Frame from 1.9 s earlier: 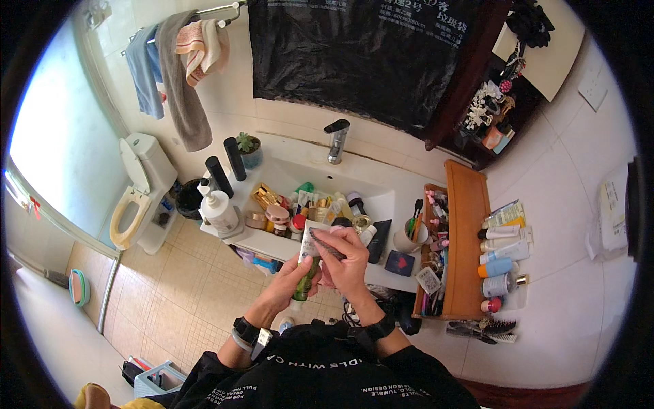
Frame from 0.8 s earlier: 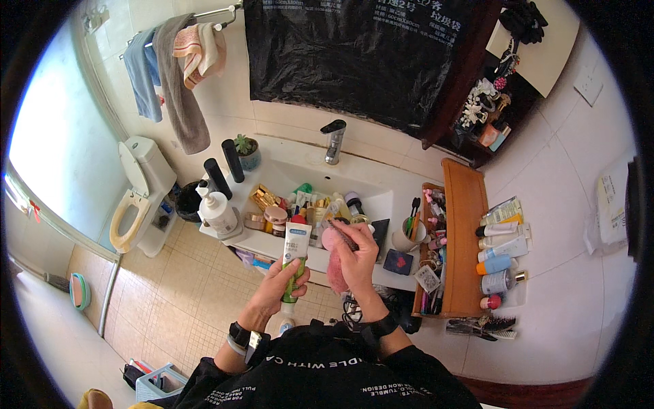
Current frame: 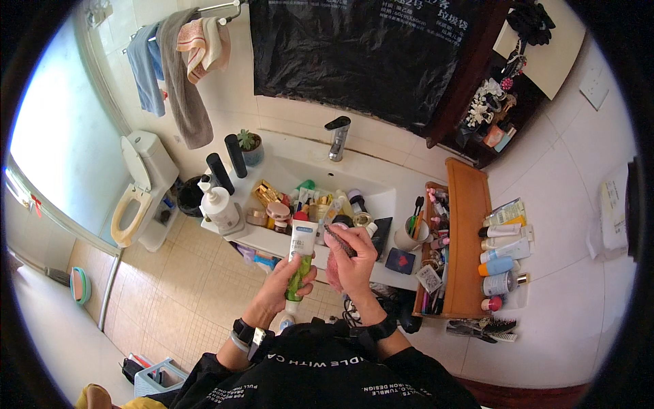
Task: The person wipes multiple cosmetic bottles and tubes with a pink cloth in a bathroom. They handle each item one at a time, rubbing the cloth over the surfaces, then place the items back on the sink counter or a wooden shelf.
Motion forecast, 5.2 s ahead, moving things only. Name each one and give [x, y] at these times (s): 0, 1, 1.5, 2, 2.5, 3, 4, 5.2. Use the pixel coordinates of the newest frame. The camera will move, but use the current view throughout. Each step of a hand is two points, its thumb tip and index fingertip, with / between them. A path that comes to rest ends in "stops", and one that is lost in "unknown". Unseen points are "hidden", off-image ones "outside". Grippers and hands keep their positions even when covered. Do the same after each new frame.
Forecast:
pink cloth: [336, 261] [308, 277] [312, 286] [315, 279] [323, 297] [329, 281] [314, 272] [300, 282]
green and white tube: [299, 262] [296, 251] [288, 249] [293, 260] [299, 275] [306, 272] [299, 264] [289, 247]
left hand: [292, 249]/[313, 260] [278, 237]/[307, 237] [273, 234]/[299, 238] [277, 246]/[303, 249] [287, 261]/[312, 262] [292, 258]/[315, 263] [295, 244]/[303, 228] [276, 227]/[303, 216]
right hand: [332, 241]/[332, 226] [303, 277]/[293, 263] [301, 288]/[291, 277] [306, 278]/[298, 268] [312, 292]/[305, 282] [318, 259]/[316, 242] [304, 250]/[302, 237] [294, 283]/[283, 270]

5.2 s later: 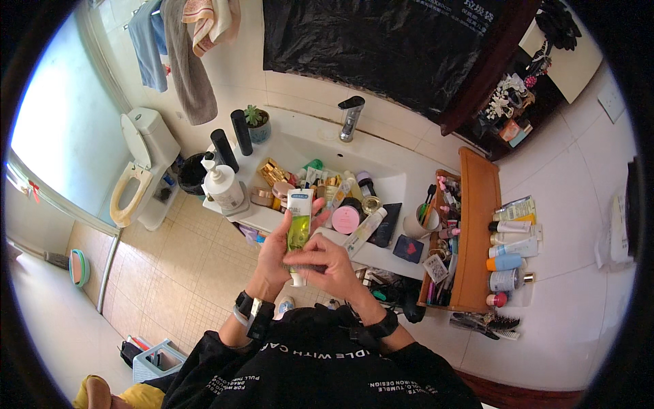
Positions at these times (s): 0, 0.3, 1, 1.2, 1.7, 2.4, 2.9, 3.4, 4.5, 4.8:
pink cloth: [309, 269] [312, 268] [323, 266] [330, 243] [331, 243] [354, 239] [372, 235] [377, 226] [384, 236] [401, 238]
green and white tube: [298, 231] [302, 234] [302, 241] [311, 247] [307, 244] [303, 222] [314, 208] [321, 204] stops
left hand: [285, 210]/[313, 199] [290, 211]/[322, 199] [291, 218]/[319, 210] [300, 227]/[323, 228] [304, 221]/[322, 219] [304, 224]/[309, 211] [314, 203]/[312, 196] [326, 198]/[326, 189] [389, 208]/[393, 205] [398, 195]/[402, 194]
right hand: [302, 269]/[291, 256] [304, 270]/[293, 258] [308, 235]/[306, 219] [318, 218]/[320, 203] [332, 214]/[333, 205] [378, 212]/[373, 207] [392, 209]/[386, 205] [400, 204]/[393, 200] [399, 229]/[391, 221] [385, 233]/[401, 223]

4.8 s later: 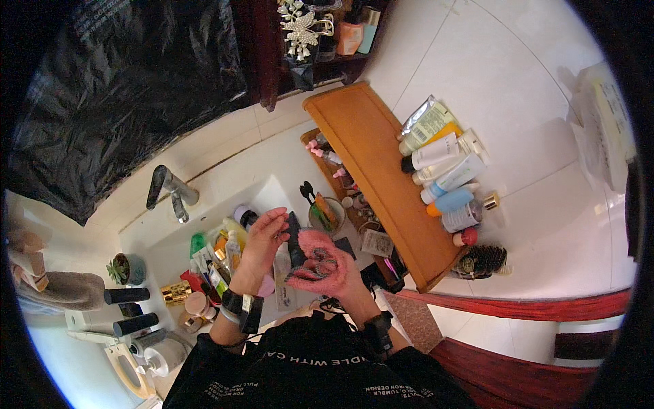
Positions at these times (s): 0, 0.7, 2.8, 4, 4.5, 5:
pink cloth: [318, 264] [344, 258] [262, 301] [211, 293] [199, 303] [213, 295]
pair of small clear bottles with pink caps: [318, 149] [318, 149] [220, 286] [185, 317] [187, 317] [183, 312]
left hand: [279, 219]/[283, 210] [305, 168]/[307, 156] [236, 298]/[220, 280] [206, 317]/[189, 290] [209, 310]/[195, 292] [200, 309]/[192, 291]
right hand: [299, 281]/[306, 244] [362, 229]/[351, 241] [243, 276]/[228, 257] [194, 284]/[192, 275] [193, 311]/[183, 306] [195, 293]/[188, 289]

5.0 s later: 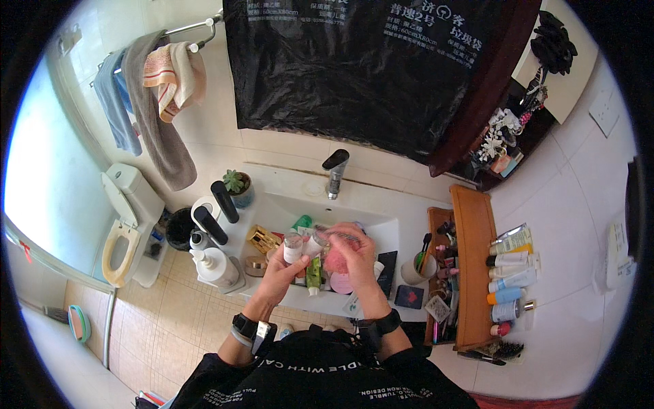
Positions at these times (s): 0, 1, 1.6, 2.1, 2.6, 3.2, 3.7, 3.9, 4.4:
pink cloth: [340, 253] [333, 251] [329, 255] [330, 257] [329, 258] [339, 267] [335, 267] [333, 265] [337, 274]
pair of small clear bottles with pink caps: [302, 246] [300, 251] [298, 254] [298, 254] [296, 255] [314, 255] [315, 258] [315, 264] [288, 252]
left hand: [307, 258]/[307, 242] [306, 257]/[307, 245] [313, 263]/[310, 248] [313, 264]/[311, 251] [312, 264]/[310, 253] [304, 256]/[319, 254] [305, 250]/[322, 251] [305, 252]/[324, 257] [292, 251]/[296, 244]
right hand: [327, 242]/[326, 235] [318, 253]/[322, 236] [316, 253]/[311, 242] [315, 257]/[309, 245] [318, 255]/[314, 247] [338, 243]/[333, 237] [330, 249]/[329, 237] [328, 247]/[326, 236] [347, 248]/[338, 247]

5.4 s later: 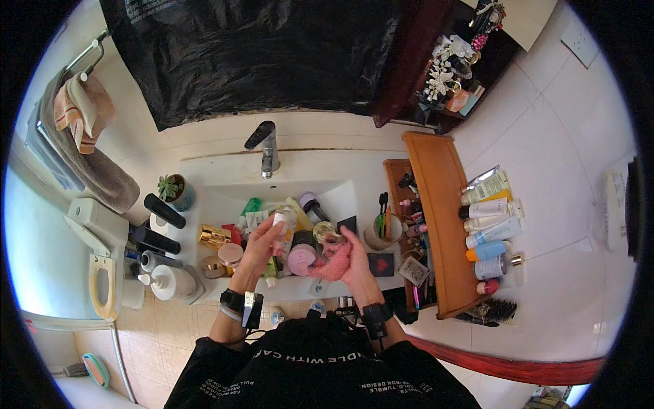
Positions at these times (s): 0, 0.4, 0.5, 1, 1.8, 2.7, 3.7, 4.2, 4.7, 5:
pink cloth: [333, 260] [332, 264] [339, 262] [341, 262] [337, 260] [347, 256] [384, 218] [393, 219] [380, 238] [362, 261]
pair of small clear bottles with pink caps: [281, 228] [304, 223] [294, 225] [292, 223] [294, 235] hidden hidden hidden hidden hidden
white and yellow tube: [289, 227] hidden hidden hidden [285, 220] [357, 176] [378, 157] [391, 153] stops
long white toothpaste tube: [315, 280] [315, 280] [315, 280] [315, 280] [315, 280] [315, 280] [315, 280] [315, 280] [315, 280] [318, 266]
left hand: [280, 223]/[285, 218] [310, 230]/[307, 222] [304, 232]/[296, 225] [304, 238]/[299, 221] [281, 229]/[277, 219] [336, 184]/[339, 177] [363, 162]/[365, 159] [363, 143]/[373, 156] [336, 215]/[331, 212] [328, 255]/[323, 238]
right hand: [345, 225]/[326, 230] [336, 231]/[325, 231] [344, 231]/[331, 232] [354, 234]/[340, 236] [346, 231]/[332, 233] [365, 227]/[348, 225] [406, 202]/[389, 196] [416, 202]/[404, 201] [402, 211]/[388, 209] [379, 229]/[363, 229]

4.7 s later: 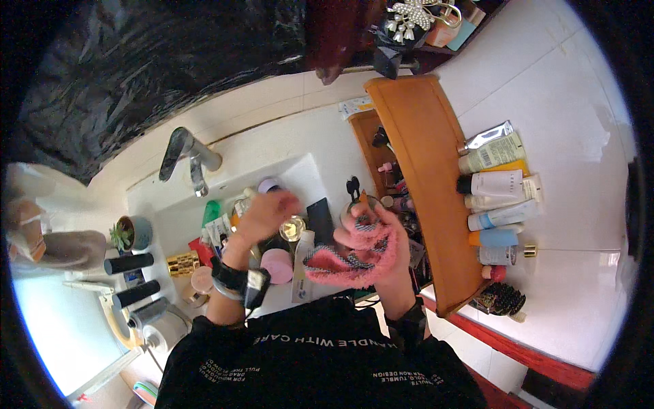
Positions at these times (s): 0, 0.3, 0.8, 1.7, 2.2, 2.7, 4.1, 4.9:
pink cloth: [353, 254] [339, 272] [355, 263] [383, 227] [376, 206] [335, 232] [327, 228] [386, 203]
green and white tube: [226, 275] [226, 275] hidden hidden hidden hidden [299, 229] [356, 108]
long white toothpaste tube: [302, 268] [299, 259] [283, 152] [336, 110] [354, 108] [354, 108] [354, 108] hidden
left hand: [300, 208]/[295, 202] [306, 246]/[296, 227] [258, 159]/[245, 146] [325, 120]/[327, 116] [333, 112]/[333, 109] [253, 168]/[262, 151] [268, 232]/[265, 206] [339, 107]/[343, 113]
right hand: [379, 207]/[358, 213] [353, 226]/[332, 232] [379, 221]/[356, 219] [410, 194]/[388, 187] [399, 173]/[377, 174] [355, 186]/[340, 192] [338, 180]/[329, 201] [417, 166]/[397, 165]

